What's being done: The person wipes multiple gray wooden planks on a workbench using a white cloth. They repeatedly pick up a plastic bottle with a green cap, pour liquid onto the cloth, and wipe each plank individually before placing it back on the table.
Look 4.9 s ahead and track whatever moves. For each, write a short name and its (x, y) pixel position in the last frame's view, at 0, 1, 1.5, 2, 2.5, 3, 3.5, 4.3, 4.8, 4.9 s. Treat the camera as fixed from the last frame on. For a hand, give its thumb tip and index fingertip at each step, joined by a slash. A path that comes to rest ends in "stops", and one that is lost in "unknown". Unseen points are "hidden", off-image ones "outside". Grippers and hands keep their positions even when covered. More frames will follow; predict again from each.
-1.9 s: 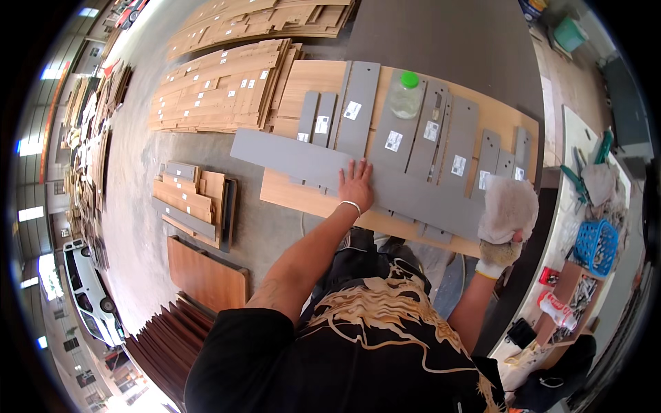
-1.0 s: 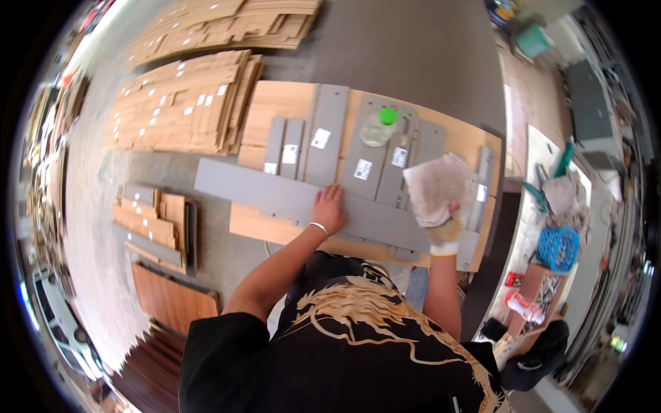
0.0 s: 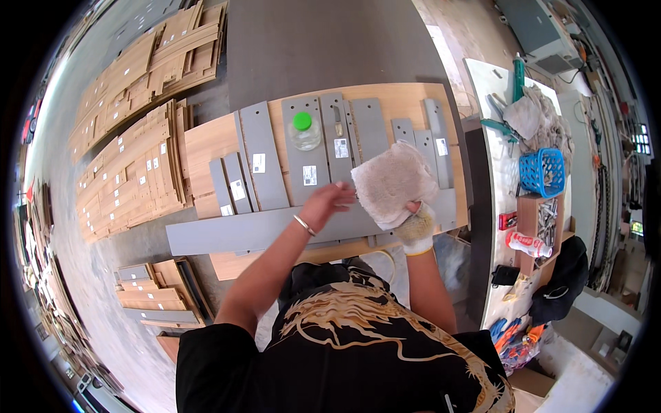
white cloth: (393, 183) (361, 193) (343, 213) (358, 205) (381, 189) (373, 176) (352, 169) (392, 188) (294, 210) (257, 212)
clear plastic bottle with green cap: (304, 131) (304, 131) (304, 131) (304, 131) (299, 131) (324, 141) (289, 144) (286, 128) (294, 128) (294, 128)
left hand: (341, 185)/(350, 185) (328, 215)/(329, 195) (326, 223)/(332, 200) (323, 220)/(328, 210) (312, 143)/(295, 116) (314, 147)/(323, 139) (281, 151)/(288, 141) (295, 143)/(277, 127) (366, 247)/(360, 225) (374, 247)/(371, 224)
right hand: (409, 205)/(403, 179) (364, 230)/(350, 201) (392, 231)/(360, 213) (373, 212)/(359, 199) (397, 193)/(385, 183) (397, 169)/(376, 161) (381, 158)/(354, 153) (413, 186)/(399, 179) (293, 231)/(283, 212) (257, 227)/(246, 212)

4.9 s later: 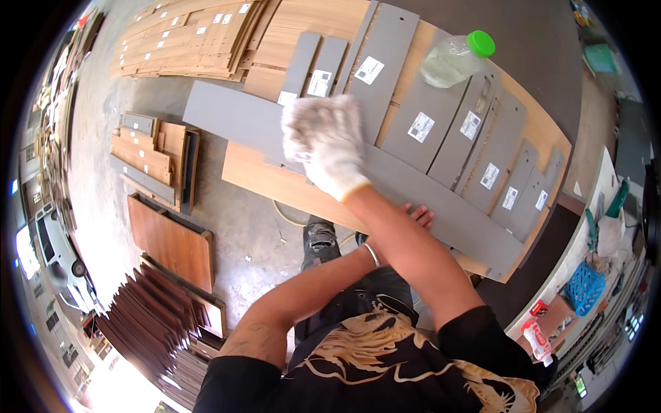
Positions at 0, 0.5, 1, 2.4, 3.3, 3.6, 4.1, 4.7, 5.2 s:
white cloth: (320, 126) (377, 154) (342, 135) (193, 126) (199, 122) (202, 134) (202, 131) (232, 140) (212, 130)
right hand: (307, 144)/(305, 117) (367, 177)/(366, 150) (331, 160)/(327, 140) (193, 141)/(183, 135) (207, 152)/(206, 148) (206, 157)/(197, 149) (200, 154)/(192, 148) (238, 164)/(224, 152) (220, 152)/(208, 141)

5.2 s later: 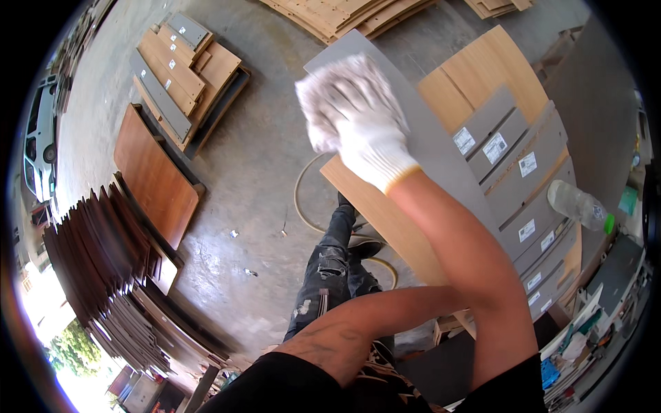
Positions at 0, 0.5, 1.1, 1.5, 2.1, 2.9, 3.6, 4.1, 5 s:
white cloth: (346, 100) (384, 131) (397, 161) (459, 274) (467, 293) (416, 230) (455, 285) (454, 283) (489, 252)
right hand: (339, 134)/(329, 108) (375, 170)/(367, 137) (384, 200)/(379, 167) (443, 288)/(447, 268) (447, 294)/(463, 279) (397, 246)/(408, 218) (434, 292)/(453, 274) (437, 286)/(455, 272) (476, 256)/(494, 248)

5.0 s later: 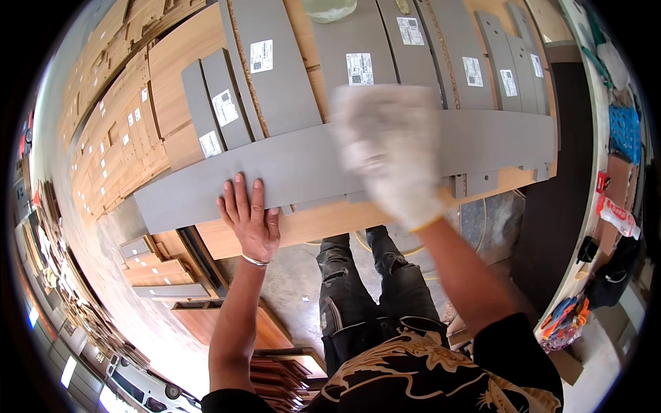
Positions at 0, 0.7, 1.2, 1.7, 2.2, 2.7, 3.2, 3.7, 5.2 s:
white cloth: (385, 126) (428, 110) (357, 117) (343, 132) (522, 147) (497, 167) (285, 134) (164, 172) (149, 191)
left hand: (275, 206)/(255, 179) (277, 203)/(258, 178) (274, 205)/(255, 177) (266, 207)/(248, 180) (272, 205)/(253, 176) (274, 205)/(256, 177) (296, 202)/(282, 180) (308, 190)/(292, 160) (317, 189)/(302, 161)
right hand: (378, 146)/(384, 115) (415, 136)/(413, 105) (341, 156)/(334, 121) (331, 155)/(331, 124) (503, 158)/(510, 146) (476, 188)/(479, 158) (288, 169)/(274, 141) (165, 193)/(155, 173) (151, 212)/(146, 196)

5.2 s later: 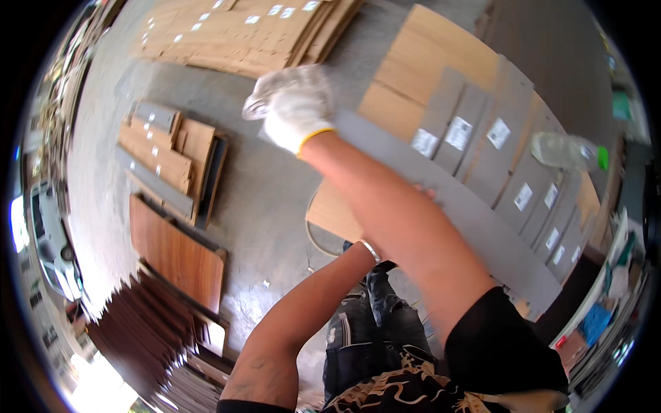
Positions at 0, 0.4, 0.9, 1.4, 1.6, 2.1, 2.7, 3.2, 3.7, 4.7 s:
white cloth: (289, 93) (383, 142) (458, 189) (459, 178) (347, 113) (303, 151) (309, 147) (510, 227) (394, 176) (362, 209)
left hand: (425, 232)/(433, 205) (409, 238)/(418, 213) (414, 229)/(425, 207) (424, 233)/(438, 211) (420, 229)/(431, 213) (418, 215)/(432, 200) (423, 224)/(437, 200) (415, 225)/(427, 200) (383, 265)/(393, 239) (359, 287)/(365, 269)
right hand: (275, 112)/(276, 92) (375, 162)/(369, 134) (445, 212)/(449, 187) (448, 206)/(443, 180) (343, 133)/(331, 110) (313, 181)/(296, 170) (313, 175)/(296, 161) (492, 242)/(502, 223) (382, 207)/(374, 178) (349, 238)/(346, 207)

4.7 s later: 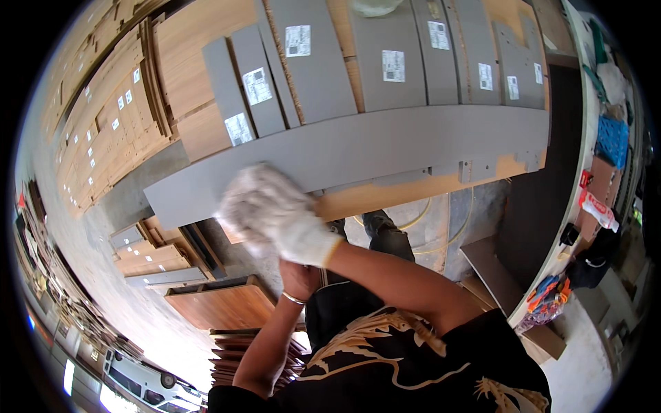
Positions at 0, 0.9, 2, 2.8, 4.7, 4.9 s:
white cloth: (260, 204) (439, 119) (539, 115) (430, 108) (525, 110) (536, 112)
left hand: (319, 256)/(312, 239) (332, 188)/(327, 146) (359, 174)/(357, 100) (355, 174)/(355, 100) (366, 170)/(359, 101) (368, 168)/(364, 100)
right hand: (268, 234)/(246, 215) (436, 130)/(424, 111) (535, 117)/(538, 107) (424, 128)/(417, 104) (530, 107)/(533, 101) (527, 109)/(534, 102)

